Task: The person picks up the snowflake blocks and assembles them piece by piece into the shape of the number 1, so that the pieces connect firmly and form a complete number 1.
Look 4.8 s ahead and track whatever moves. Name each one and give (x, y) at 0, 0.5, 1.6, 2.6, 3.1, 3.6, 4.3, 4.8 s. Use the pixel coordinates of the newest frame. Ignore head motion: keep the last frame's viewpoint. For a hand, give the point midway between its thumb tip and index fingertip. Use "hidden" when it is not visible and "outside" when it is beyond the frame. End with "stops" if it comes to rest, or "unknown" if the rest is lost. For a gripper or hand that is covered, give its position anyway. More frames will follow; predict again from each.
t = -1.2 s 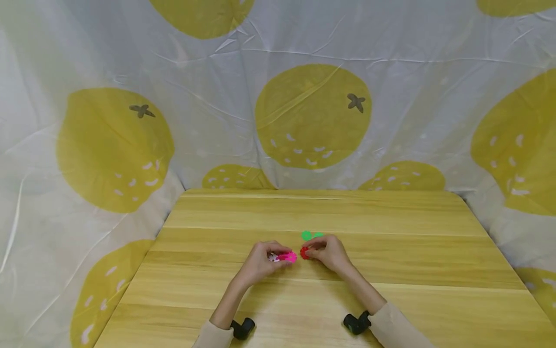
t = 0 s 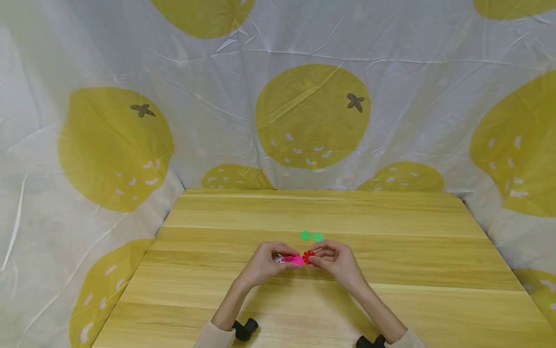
multicolored snowflake block chain: (288, 259) (288, 256) (287, 256) (285, 252) (277, 252) stops
red snowflake block: (308, 257) (307, 256) (305, 256) (300, 253) (292, 250) stops
left hand: (294, 263) (294, 260) (292, 259) (295, 253) (288, 253) stops
right hand: (304, 255) (304, 256) (303, 254) (298, 249) (319, 231) (317, 233) (313, 238) (318, 240)

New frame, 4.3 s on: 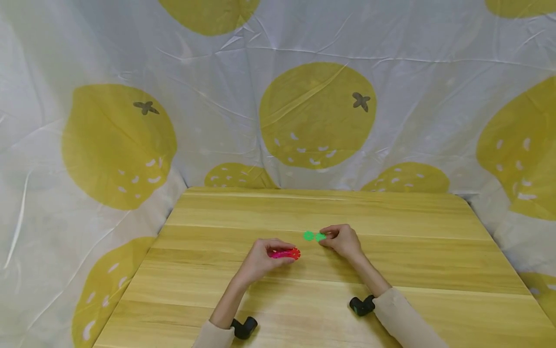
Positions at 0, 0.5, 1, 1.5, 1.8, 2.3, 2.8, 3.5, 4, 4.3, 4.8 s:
multicolored snowflake block chain: (280, 254) (281, 253) (282, 253) (285, 252) (287, 252) (288, 253) (288, 254) (289, 252) (290, 250) (286, 249) (278, 248)
green snowflake block: (321, 237) (327, 239) (325, 244) (316, 248) (313, 250) (313, 252) (311, 253) (309, 250) (308, 247) (306, 248) (299, 248)
left hand: (290, 255) (290, 255) (292, 254) (295, 253) (298, 255) (298, 257) (297, 257) (298, 256) (298, 250) (299, 249) (292, 250)
right hand: (316, 239) (321, 242) (320, 244) (311, 248) (309, 250) (309, 252) (307, 254) (305, 253) (305, 247) (303, 245) (308, 239)

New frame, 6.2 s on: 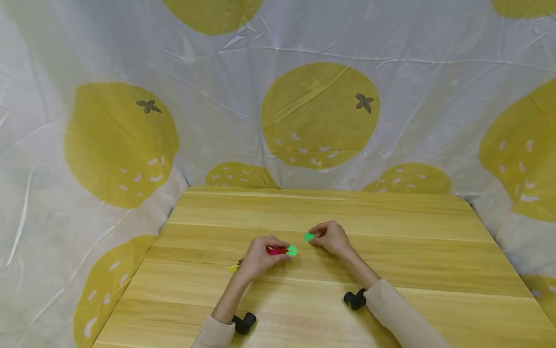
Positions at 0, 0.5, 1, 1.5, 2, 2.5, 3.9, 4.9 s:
multicolored snowflake block chain: (273, 251) (275, 251) (281, 253) (284, 254) (284, 253) (286, 255) (296, 269) (312, 274)
red snowflake block: (283, 250) (285, 250) (291, 253) (295, 253) (295, 254) (297, 256) (309, 247) (315, 250)
green snowflake block: (293, 251) (294, 251) (300, 254) (305, 254) (305, 255) (306, 257) (315, 240) (315, 242)
green snowflake block: (310, 237) (316, 240) (314, 250) (313, 252) (311, 253) (312, 256) (319, 233) (316, 236)
left hand: (285, 254) (287, 253) (292, 257) (296, 258) (297, 257) (298, 260) (304, 246) (308, 255)
right hand: (304, 239) (312, 239) (308, 249) (308, 252) (308, 254) (308, 256) (313, 241) (312, 249)

